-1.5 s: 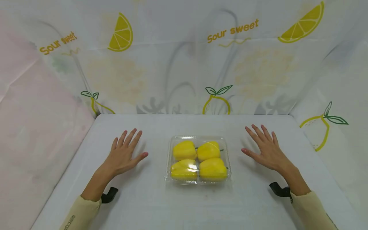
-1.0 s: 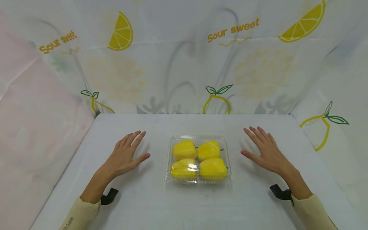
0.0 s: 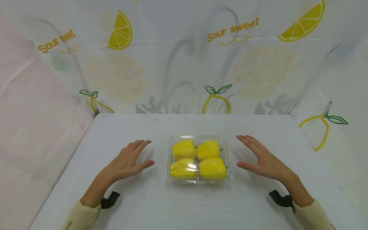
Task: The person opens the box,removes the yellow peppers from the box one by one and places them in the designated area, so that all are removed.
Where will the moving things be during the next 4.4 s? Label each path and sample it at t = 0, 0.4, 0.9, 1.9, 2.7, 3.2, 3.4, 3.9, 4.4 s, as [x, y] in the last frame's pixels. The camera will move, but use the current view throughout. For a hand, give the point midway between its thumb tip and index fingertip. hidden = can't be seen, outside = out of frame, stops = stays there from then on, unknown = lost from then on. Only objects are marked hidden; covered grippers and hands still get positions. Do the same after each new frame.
left hand: [149, 153] [152, 157] [156, 162] [160, 169] [161, 171] stops
right hand: [235, 151] [233, 154] [231, 157] [227, 163] [226, 166] stops

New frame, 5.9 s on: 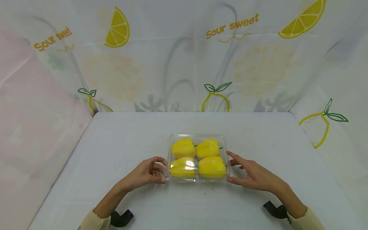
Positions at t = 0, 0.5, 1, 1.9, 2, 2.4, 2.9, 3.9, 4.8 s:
right hand: [225, 166] [225, 165] [227, 167] [231, 182] [231, 182] [233, 181] [236, 170] [237, 129] [228, 111]

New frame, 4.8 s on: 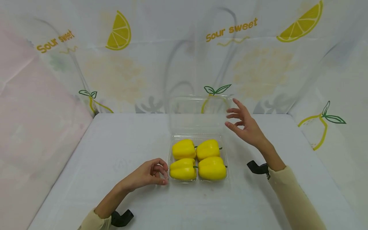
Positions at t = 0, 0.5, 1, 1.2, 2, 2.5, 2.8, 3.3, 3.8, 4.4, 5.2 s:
right hand: [227, 113] [221, 124] [219, 128] [218, 128] [218, 130] [217, 133] [218, 132] [221, 133] [221, 138] [220, 147] [219, 159]

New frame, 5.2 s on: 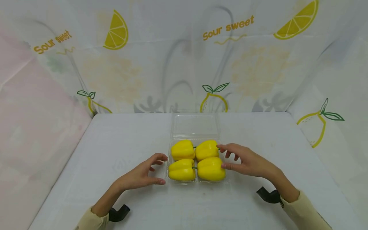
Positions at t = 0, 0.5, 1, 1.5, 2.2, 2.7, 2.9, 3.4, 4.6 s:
yellow bell pepper: [211, 169] [211, 169] [211, 169] [211, 169] [211, 169] [211, 169] [212, 168] [214, 167] [236, 149]
right hand: [217, 157] [216, 163] [213, 167] [212, 169] [212, 170] [213, 169] [214, 167] [217, 166] [240, 151]

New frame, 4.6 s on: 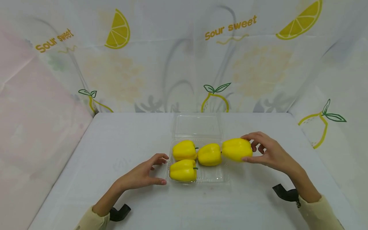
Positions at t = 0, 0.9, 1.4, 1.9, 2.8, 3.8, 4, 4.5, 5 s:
yellow bell pepper: [237, 149] [244, 148] [243, 151] stops
right hand: [241, 152] [247, 148] [245, 150] [247, 150] [241, 147] [242, 149] [243, 148] [242, 146] [234, 148]

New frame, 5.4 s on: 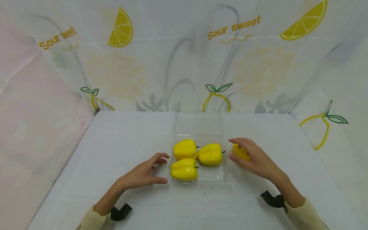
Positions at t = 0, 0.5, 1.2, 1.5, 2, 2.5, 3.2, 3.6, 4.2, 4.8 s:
right hand: [227, 151] [219, 154] [208, 160] [206, 161] [201, 165] [196, 166] [191, 167] [189, 168] [185, 171] [185, 171]

